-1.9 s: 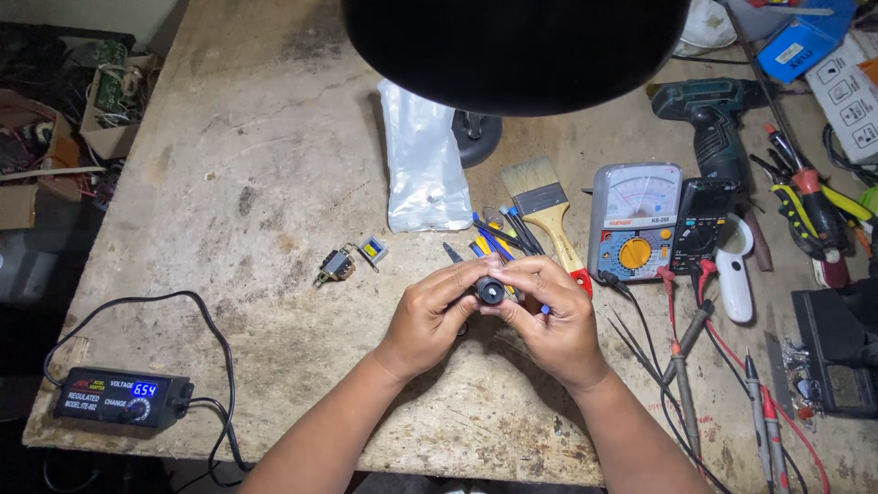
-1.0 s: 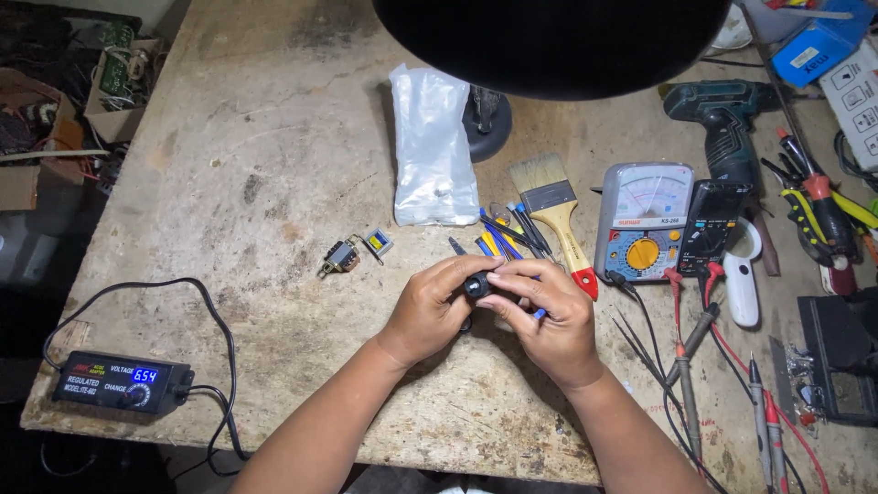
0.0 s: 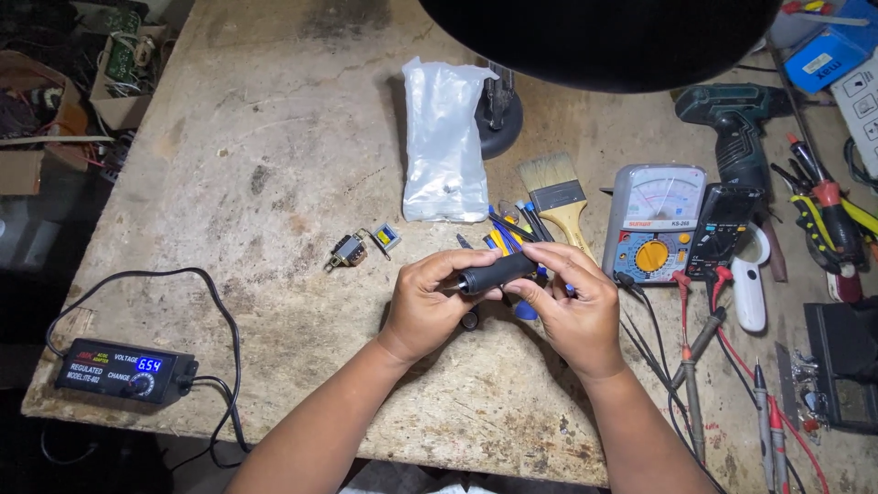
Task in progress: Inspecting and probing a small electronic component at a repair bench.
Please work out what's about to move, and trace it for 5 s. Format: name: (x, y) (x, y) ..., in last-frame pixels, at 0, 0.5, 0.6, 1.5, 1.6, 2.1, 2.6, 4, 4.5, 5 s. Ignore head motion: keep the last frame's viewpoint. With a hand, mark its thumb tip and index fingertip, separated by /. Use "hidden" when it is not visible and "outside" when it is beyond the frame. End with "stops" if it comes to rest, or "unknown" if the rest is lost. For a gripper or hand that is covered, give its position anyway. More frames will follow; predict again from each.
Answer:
black cylindrical device: (495, 273) (494, 270) (493, 269) (478, 266) (477, 266) (478, 268) (478, 267) (499, 260) (505, 290) (508, 292)
blue plastic pry tool: (568, 290) (541, 304) (542, 304) (527, 305) (526, 307) (514, 308) (524, 307) (556, 297) (542, 320) (561, 313)
left hand: (501, 288)/(494, 257) (490, 268)/(486, 226) (487, 264)/(485, 221) (481, 258)/(474, 241) (479, 254)/(475, 242) (474, 256)/(480, 256) (468, 255)/(470, 246) (493, 276)/(466, 222) (498, 297)/(501, 274) (506, 299)/(509, 273)
right hand: (507, 280)/(524, 250) (486, 300)/(517, 275) (485, 298)/(518, 274) (479, 305)/(496, 282) (480, 303)/(494, 286) (483, 300)/(505, 290) (486, 290)/(503, 273) (514, 281)/(525, 255) (491, 300)/(502, 267) (492, 301)/(511, 275)

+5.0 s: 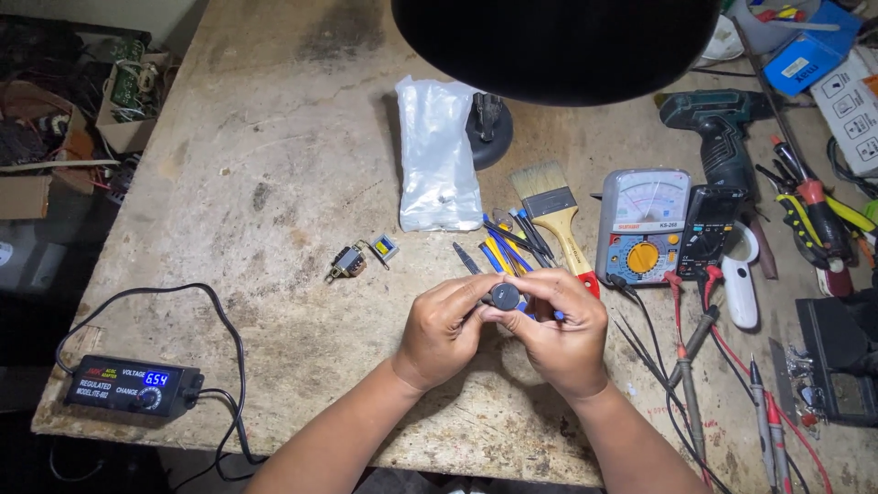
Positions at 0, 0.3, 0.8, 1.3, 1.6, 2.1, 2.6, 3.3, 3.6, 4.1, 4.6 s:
blue plastic pry tool: (556, 314) (561, 309) (536, 333) (559, 318) (555, 314) (558, 322) (545, 331) (559, 326) (553, 330) (552, 326) (532, 305)
right hand: (489, 306)/(506, 279) (490, 308)/(508, 277) (492, 305)/(501, 274) (497, 310)/(505, 280) (499, 301)/(504, 274) (502, 308)/(506, 285) (504, 298)/(501, 289) (511, 299)/(506, 286) (503, 305)/(501, 291) (502, 300)/(503, 282) (545, 296)/(522, 275)

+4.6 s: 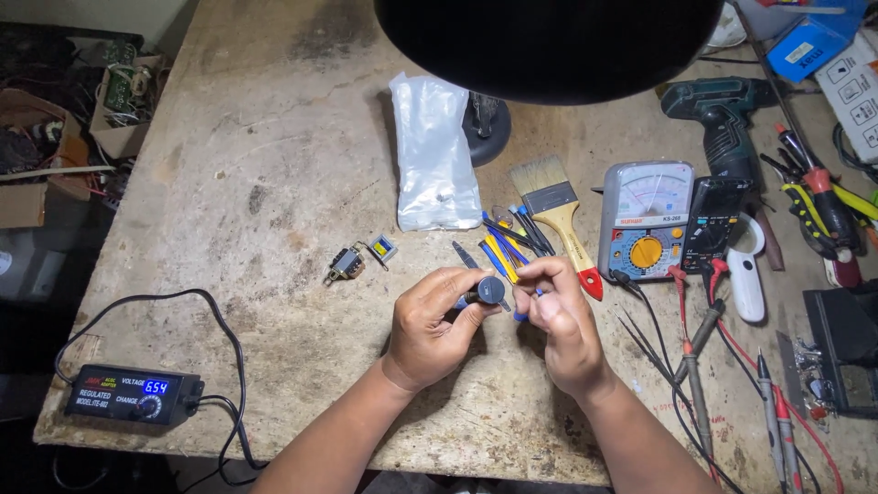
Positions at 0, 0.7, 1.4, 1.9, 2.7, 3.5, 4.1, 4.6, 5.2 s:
black cylindrical device: (488, 291) (489, 290) (495, 294) (498, 299) (498, 290) (395, 234) (401, 239) (404, 241) (408, 242)
blue plastic pry tool: (528, 305) (515, 313) hidden hidden hidden (550, 302) stops
flat metal spudger: hidden hidden hidden hidden hidden hidden (502, 252) (559, 236) (631, 330)
left hand: (494, 298)/(490, 273) (486, 291)/(490, 277) (494, 299)/(498, 280) (497, 303)/(500, 281) (499, 297)/(500, 269) (416, 243)/(392, 223) (421, 248)/(395, 226) (425, 251)/(401, 230) (429, 252)/(404, 232)
right hand: (541, 295)/(518, 274) (507, 293)/(495, 283) (511, 291)/(496, 283) (517, 298)/(502, 295) (523, 298)/(506, 294) (602, 249)/(601, 239) (527, 257)/(528, 259) (583, 262)/(574, 259) (629, 322)/(620, 306)

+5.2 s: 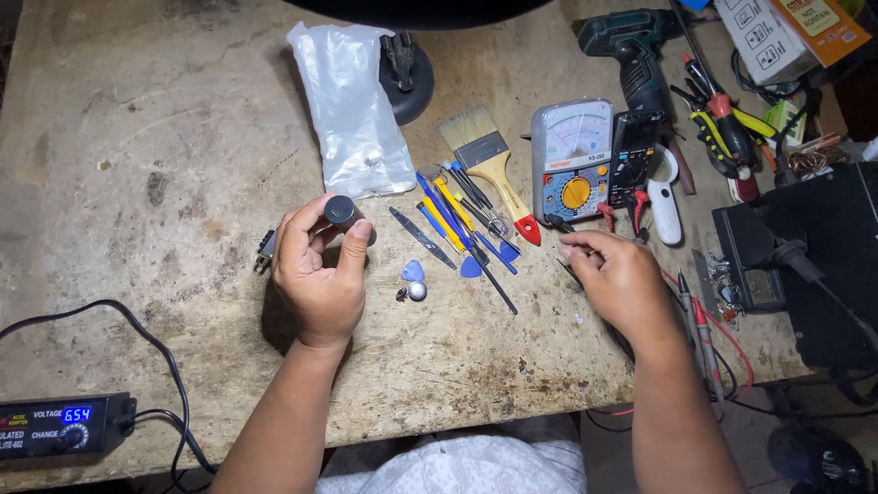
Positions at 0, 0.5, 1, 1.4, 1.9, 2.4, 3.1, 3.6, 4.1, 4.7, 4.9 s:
black cylindrical device: (339, 211) (348, 214) (353, 216) (354, 216) (362, 218) (367, 230) (370, 227) (386, 252) (397, 257) (381, 306) (365, 339)
flat metal spudger: (571, 268) (533, 245) (498, 224) (472, 208) (477, 211) (473, 208) (471, 211) (459, 223) (469, 217) (462, 228) (459, 232)
left hand: (363, 219)/(332, 201) (373, 221)/(341, 202) (376, 224)/(344, 202) (376, 226)/(345, 204) (383, 226)/(350, 203) (370, 222)/(354, 199) (392, 242)/(370, 211) (399, 257)/(386, 232) (410, 262)/(402, 239) (386, 313)/(388, 289) (370, 345)/(368, 317)
right hand: (568, 260)/(559, 246) (468, 256)/(474, 240) (474, 241)/(476, 241) (506, 222)/(502, 227) (488, 259)/(493, 248) (471, 256)/(479, 247) (471, 257)/(479, 253) (476, 258)/(476, 248) (470, 258)/(478, 259) (480, 252)/(485, 256) (484, 257)/(488, 261)

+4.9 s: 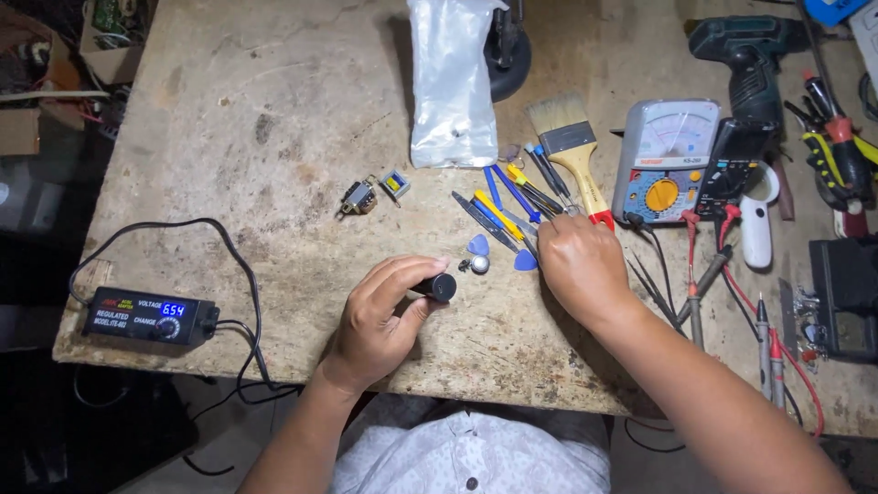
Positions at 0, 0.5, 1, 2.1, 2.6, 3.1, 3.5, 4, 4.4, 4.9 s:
black cylindrical device: (439, 287) (430, 291) (447, 287) (443, 282) (396, 255) (445, 262) (435, 260) (436, 263) (440, 263) (442, 267)
flat metal spudger: (531, 215) (523, 223) (532, 221) (461, 280) (475, 276) (465, 254) (452, 259) (450, 261) hidden hidden
left hand: (442, 294)/(445, 267) (450, 297)/(436, 274) (451, 294)/(450, 276) (460, 293)/(453, 262) (385, 216)/(411, 220) (470, 268)/(452, 254) (461, 265)/(441, 254) (456, 266)/(442, 255) (457, 267)/(442, 256) (461, 273)/(439, 264)
right hand: (550, 244)/(554, 249) (556, 242)/(558, 254) (556, 239)/(563, 233) (470, 283)/(453, 273) (486, 282)/(470, 279) (476, 259)/(462, 254) (460, 264)/(450, 256) (453, 266)/(446, 257) (456, 264)/(447, 257) (461, 268)/(449, 268)

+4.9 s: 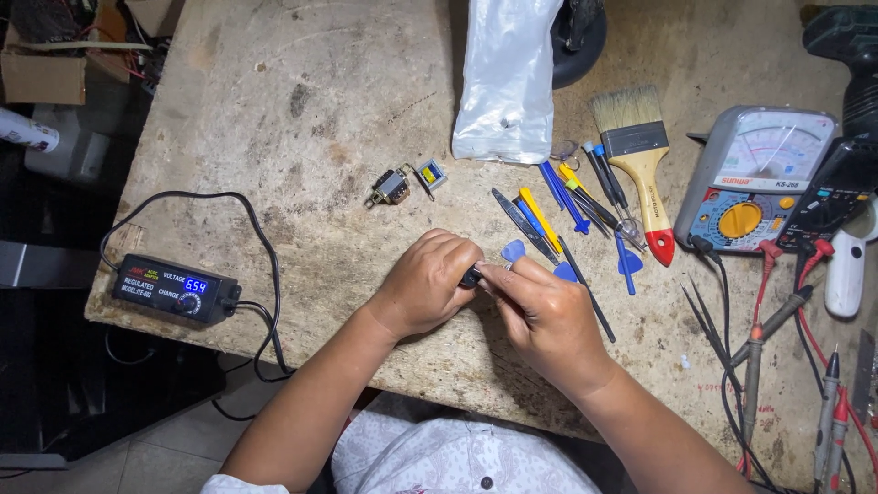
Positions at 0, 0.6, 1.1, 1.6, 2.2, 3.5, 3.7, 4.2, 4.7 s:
black cylindrical device: (471, 276) (472, 277) (473, 279) (475, 276) (475, 278) (478, 278) (477, 278) (465, 267) (457, 289)
flat metal spudger: hidden hidden (488, 285) (495, 282) (493, 284) hidden hidden hidden (614, 266)
left hand: (491, 285)/(468, 271) (496, 285)/(472, 274) (491, 279)/(476, 273) (496, 270)/(472, 271) (492, 270)/(474, 272) (482, 263)/(478, 270) (484, 262)/(478, 269) (478, 282)/(480, 243) (472, 298)/(473, 272)
right hand: (492, 286)/(478, 283) (497, 293)/(482, 286) (502, 299)/(483, 283) (508, 290)/(486, 273) (506, 294)/(485, 276) (502, 297)/(486, 277) (501, 298)/(486, 277) (597, 278)/(599, 264) (615, 272)/(627, 265)

